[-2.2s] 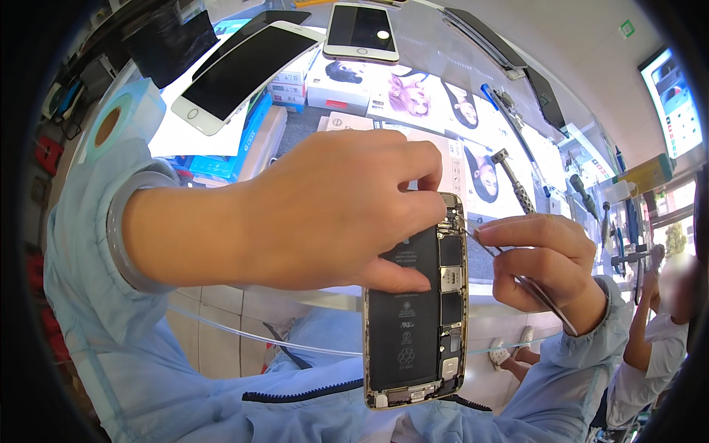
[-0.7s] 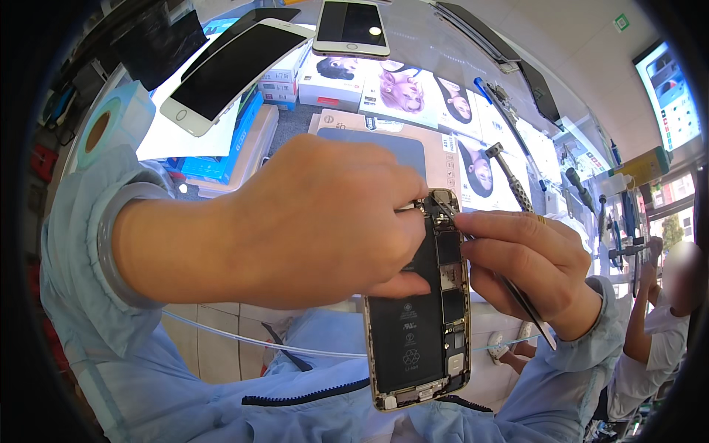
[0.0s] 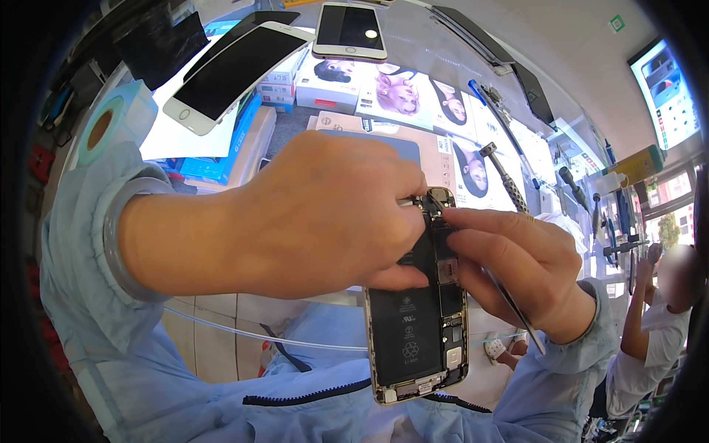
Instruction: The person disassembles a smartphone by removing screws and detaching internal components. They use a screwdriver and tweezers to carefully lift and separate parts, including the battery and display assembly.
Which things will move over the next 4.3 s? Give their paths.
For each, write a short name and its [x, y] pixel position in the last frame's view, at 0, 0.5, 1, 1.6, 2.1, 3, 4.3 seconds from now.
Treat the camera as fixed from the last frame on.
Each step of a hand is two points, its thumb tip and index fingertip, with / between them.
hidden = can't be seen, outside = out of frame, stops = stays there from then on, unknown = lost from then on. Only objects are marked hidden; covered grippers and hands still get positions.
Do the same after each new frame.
metal tweezers: [494, 279] [487, 286] [495, 311] [490, 267] [488, 259] stops
silver precision screwdriver: [508, 183] [508, 183] [508, 183] [508, 183] [511, 178] [516, 128] [497, 116]
left hand: [385, 271]/[395, 216] [382, 271]/[395, 218] [387, 267]/[401, 214] [387, 275]/[391, 223] [392, 276]/[390, 224] [401, 276]/[402, 220] [393, 272]/[390, 220]
right hand: [466, 260]/[464, 238] [458, 266]/[457, 246] [463, 268]/[458, 248] [500, 239]/[495, 224] [518, 190]/[521, 175] [490, 157]/[592, 64] [451, 165]/[544, 43]

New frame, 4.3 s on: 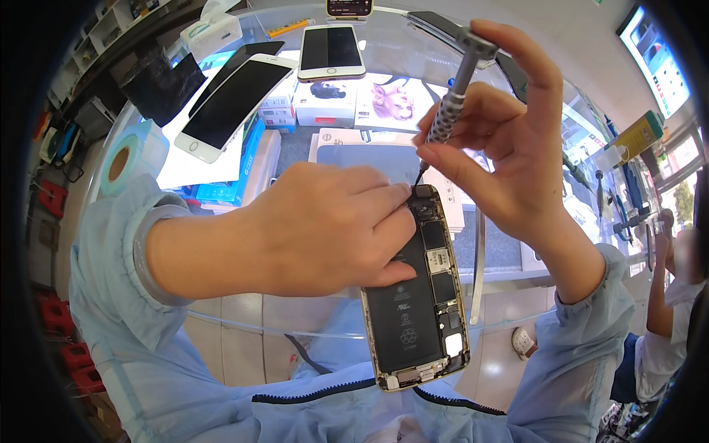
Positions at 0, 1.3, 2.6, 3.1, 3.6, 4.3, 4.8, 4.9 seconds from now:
silver precision screwdriver: [451, 107] [466, 118] [489, 53] [494, 52] [481, 62] [516, 170] [498, 146] [498, 146]
right hand: [424, 161]/[489, 28] [452, 159]/[520, 30] [475, 55]/[464, 57] [479, 54]/[468, 61] [473, 58]/[460, 68] [526, 192]/[535, 176] [495, 210]/[482, 203] [492, 210]/[484, 206]

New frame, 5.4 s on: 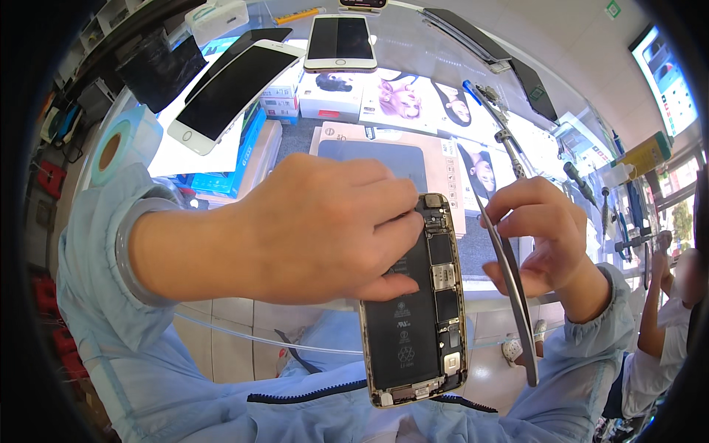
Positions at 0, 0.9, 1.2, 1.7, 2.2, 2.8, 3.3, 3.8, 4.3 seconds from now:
metal tweezers: [513, 284] [480, 264] [474, 271] [482, 281] [482, 282] [484, 267] [485, 272] [480, 265] [478, 271]
left hand: [382, 278]/[401, 222] [386, 272]/[398, 225] [386, 274]/[401, 224] [383, 275]/[399, 225] [384, 275]/[402, 225] [392, 278]/[424, 231] [391, 281]/[428, 231] [392, 280]/[427, 231] [391, 279]/[421, 235]
right hand: [479, 267]/[494, 235] [466, 216]/[458, 209] [468, 226]/[458, 211] [467, 236]/[464, 219] [466, 229]/[465, 216] stops

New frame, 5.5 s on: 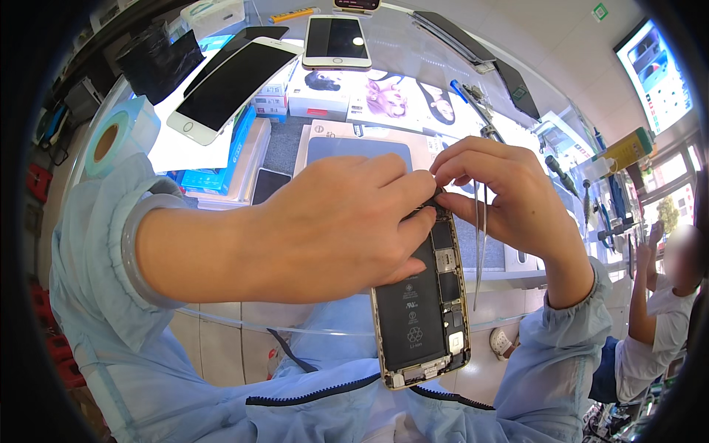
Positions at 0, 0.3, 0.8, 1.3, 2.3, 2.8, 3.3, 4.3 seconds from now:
metal tweezers: [481, 230] [477, 230] [460, 234] [466, 236] [483, 223] [474, 231] [475, 232] [541, 197]
small black camera module: [438, 193] hidden hidden hidden [438, 190] [437, 190] [436, 190] [475, 173]
right hand: [447, 199]/[454, 185] [447, 199]/[454, 187] [452, 199]/[448, 182] [446, 199]/[450, 186] [448, 196]/[452, 179] [445, 197]/[440, 176] [447, 199]/[442, 182] [480, 171]/[460, 163]

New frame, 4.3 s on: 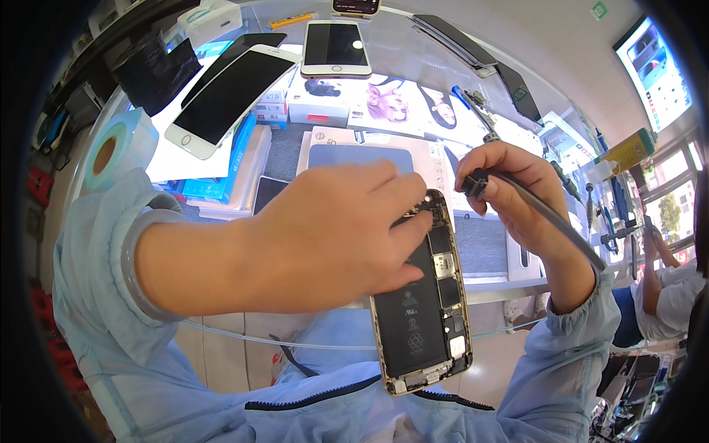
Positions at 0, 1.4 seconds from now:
opened smartphone with exposed battery: [415, 291] [410, 228]
metal tweezers: [543, 208] [577, 154]
small black camera module: [475, 184] [523, 111]
left hand: [392, 272]/[425, 223] [395, 326]/[405, 244]
right hand: [481, 182]/[460, 174] [533, 113]/[513, 104]

